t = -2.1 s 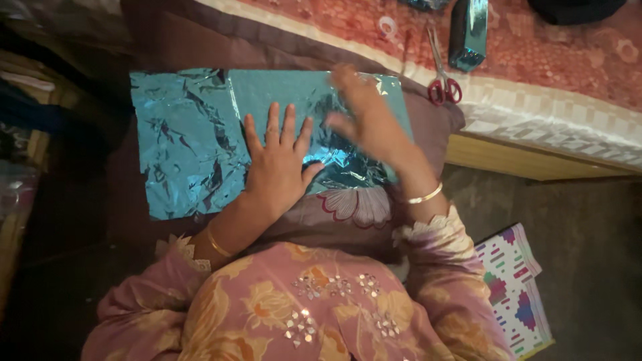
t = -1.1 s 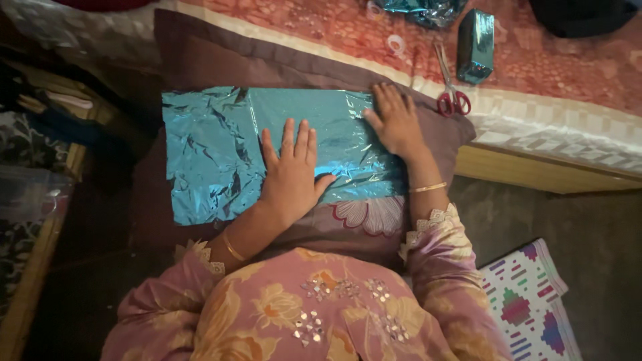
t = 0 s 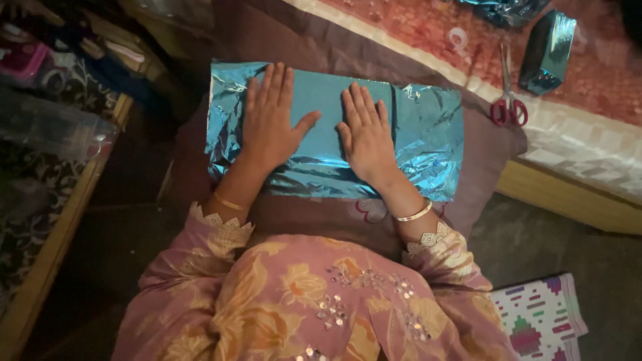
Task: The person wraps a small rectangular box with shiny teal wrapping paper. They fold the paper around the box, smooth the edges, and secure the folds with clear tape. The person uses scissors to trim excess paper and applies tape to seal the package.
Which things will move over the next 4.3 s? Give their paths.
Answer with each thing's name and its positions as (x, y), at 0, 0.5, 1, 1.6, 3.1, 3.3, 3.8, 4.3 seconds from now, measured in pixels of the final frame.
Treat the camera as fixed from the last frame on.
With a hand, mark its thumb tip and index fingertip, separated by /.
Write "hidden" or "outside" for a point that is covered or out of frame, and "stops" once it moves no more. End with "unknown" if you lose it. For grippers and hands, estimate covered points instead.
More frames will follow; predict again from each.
box in shiny teal wrapping paper: (333, 133) (337, 133) (331, 129) (340, 118) (335, 136) (332, 134) (333, 136) (333, 140)
left hand: (318, 112)/(286, 65) (262, 94)/(219, 60) (321, 152)/(327, 135) (327, 140)/(338, 122) (215, 42)/(226, 35) (314, 111)/(312, 84) (268, 93)/(271, 75) (262, 96)/(261, 92)
right hand: (341, 126)/(348, 91) (345, 124)/(351, 90) (355, 124)/(350, 102) (357, 159)/(358, 119) (423, 139)/(393, 114) (412, 139)/(388, 112) (414, 133)/(393, 112) (393, 135)/(390, 118)

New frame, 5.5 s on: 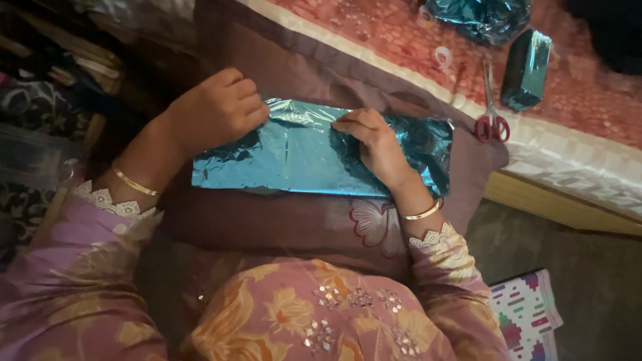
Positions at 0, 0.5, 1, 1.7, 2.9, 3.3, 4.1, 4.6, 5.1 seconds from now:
left hand: (257, 120)/(245, 118) (304, 137)/(314, 115) (298, 145)/(301, 137) (301, 153)/(317, 137) (300, 154)/(310, 135) (298, 150)/(304, 131) (333, 172)/(325, 137) (333, 183)/(327, 144) (334, 181)/(328, 144)
right hand: (360, 142)/(336, 124) (352, 141)/(330, 125) (357, 150)/(333, 134) (363, 161)/(336, 134) (359, 159)/(333, 135) (369, 164)/(349, 139) (337, 166)/(336, 142) (354, 167)/(358, 145) (396, 169)/(385, 143)

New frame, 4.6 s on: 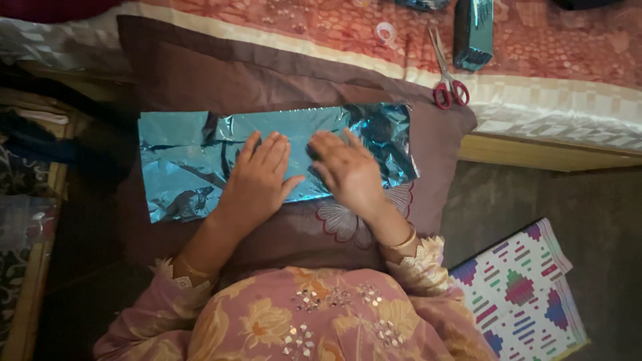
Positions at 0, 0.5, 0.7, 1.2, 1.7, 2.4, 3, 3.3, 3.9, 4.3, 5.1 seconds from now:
right hand: (319, 162)/(317, 139) (364, 154)/(347, 130) (367, 157)/(348, 133) (329, 158)/(339, 127) (341, 154)/(368, 114) (325, 157)/(354, 118) (294, 176)/(288, 139) (294, 176)/(289, 139) (296, 175)/(292, 138) (296, 174)/(293, 137) (302, 176)/(308, 133)

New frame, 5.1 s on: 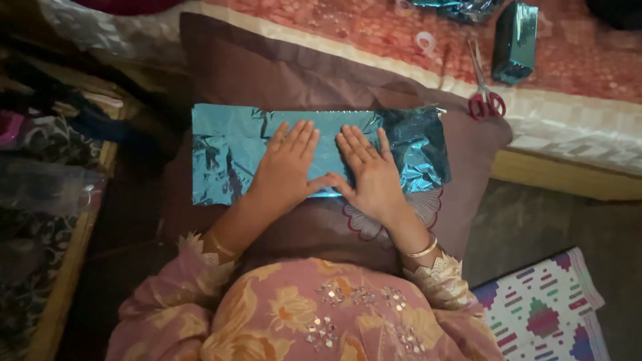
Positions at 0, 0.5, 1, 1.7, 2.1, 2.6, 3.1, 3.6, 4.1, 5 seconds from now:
box in shiny teal wrapping paper: (323, 153) (321, 153) (325, 148) (326, 114) (382, 74) (370, 109) (371, 140) (385, 146) (391, 146) (385, 145)
left hand: (336, 180)/(314, 129) (327, 183)/(300, 129) (324, 112)/(314, 104) (337, 67)/(324, 62) (347, 48)/(345, 35) (299, 97)/(279, 78) (289, 150)/(265, 129) (276, 148)/(260, 156) (280, 146)/(257, 156) (290, 89)/(275, 90)
right hand: (332, 175)/(342, 134) (341, 171)/(357, 132) (429, 153)/(459, 129) (421, 161)/(445, 140) (430, 36)/(415, 19) (394, 94)/(387, 71) (374, 130)/(364, 102) (341, 176)/(328, 157) (338, 178)/(328, 155) (335, 176)/(325, 153)

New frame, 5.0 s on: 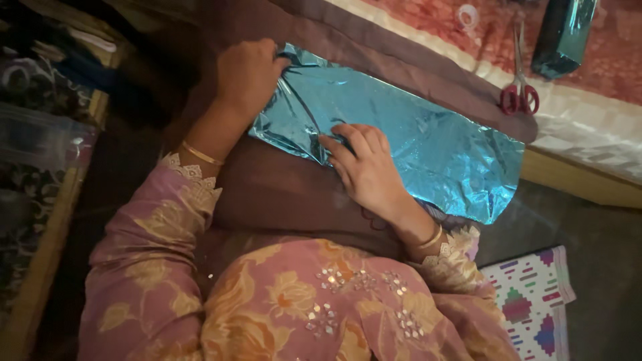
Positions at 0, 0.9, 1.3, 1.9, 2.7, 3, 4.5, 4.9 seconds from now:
box in shiny teal wrapping paper: (386, 133) (383, 136) (384, 137) (376, 143) stops
left hand: (291, 58)/(273, 57) (317, 100)/(312, 52) (320, 101)/(311, 44) (492, 45)/(497, 48) (478, 64)/(482, 59) (475, 60)/(475, 57) (482, 67)/(502, 53) (480, 61)/outside
right hand: (331, 163)/(322, 138) (336, 165)/(327, 137) (340, 165)/(338, 134) (538, 142)/(541, 134) (535, 136)/(534, 127) (529, 109)/(532, 96) (513, 75)/(517, 77) (512, 64)/(515, 65)

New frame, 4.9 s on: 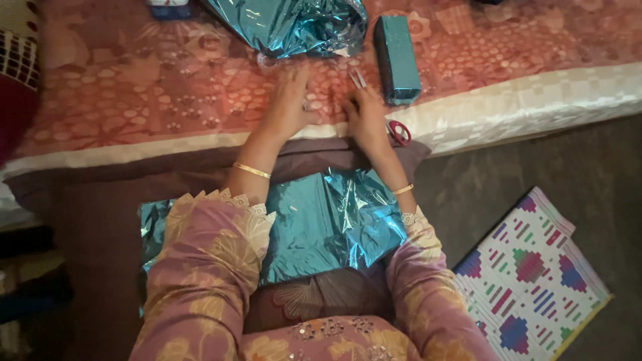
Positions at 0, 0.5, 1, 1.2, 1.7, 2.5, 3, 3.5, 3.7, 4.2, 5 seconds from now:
red-handled scissors: (363, 88) (363, 88) (363, 88) (363, 88) (377, 124) (356, 161) (341, 148) (334, 144) (331, 145) (330, 145) (337, 139)
left hand: (319, 118)/(308, 65) (302, 114)/(290, 105) (337, 104)/(337, 97) (330, 101)/(335, 97) (311, 97)/(309, 93) (313, 115)/(305, 112) (307, 112)/(303, 111) (307, 112)/(301, 111) (307, 112)/(303, 110) (307, 111)/(302, 109) (304, 105)/(299, 106)
right hand: (346, 101)/(350, 100) (345, 109)/(353, 109) (349, 108)/(351, 108) (367, 109)/(361, 96) (376, 143)/(391, 134) (368, 164)/(345, 183) (345, 150)/(332, 169) (332, 151)/(326, 167) (328, 151)/(324, 168) (322, 154)/(325, 170) (340, 165)/(349, 152)

